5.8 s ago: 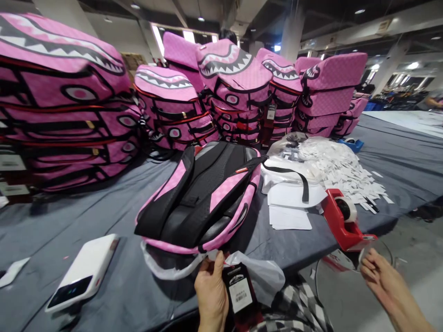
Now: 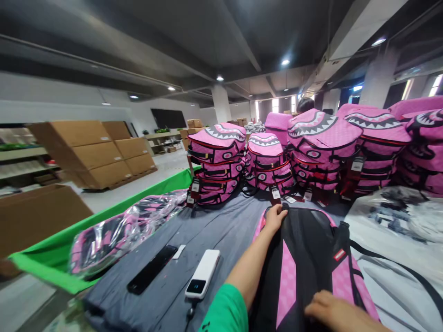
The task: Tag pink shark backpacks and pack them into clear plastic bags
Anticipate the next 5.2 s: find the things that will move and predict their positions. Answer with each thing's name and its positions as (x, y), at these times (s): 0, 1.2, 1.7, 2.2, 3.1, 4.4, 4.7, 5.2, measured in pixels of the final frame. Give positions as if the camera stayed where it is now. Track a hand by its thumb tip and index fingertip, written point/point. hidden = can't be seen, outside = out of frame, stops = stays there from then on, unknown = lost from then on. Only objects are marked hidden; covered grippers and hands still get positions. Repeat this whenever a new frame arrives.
pink shark backpack: (311, 267) (305, 267) (322, 281) (308, 278) (294, 291) (294, 262) (299, 271) (294, 268)
left hand: (287, 210)/(286, 210) (332, 235)/(338, 232) (341, 225)/(344, 226) unknown

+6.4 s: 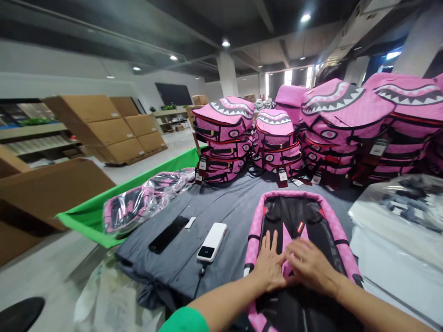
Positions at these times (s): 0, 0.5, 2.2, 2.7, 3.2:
pink shark backpack: (299, 258) (292, 254) (294, 227) (294, 227) (297, 274)
left hand: (297, 280)/(292, 243) (305, 246)/(299, 221) unknown
right hand: (293, 257)/(285, 251) (309, 220)/(308, 215) (273, 237)/(275, 233) (284, 234)/(288, 237) (316, 215)/(318, 226)

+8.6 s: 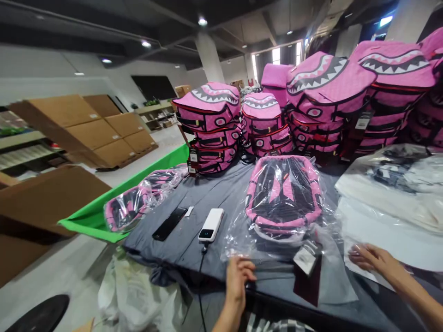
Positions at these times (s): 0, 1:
black and red hang tag: (308, 266) (329, 289)
left hand: (240, 248)/(247, 257) (322, 268)/(313, 273)

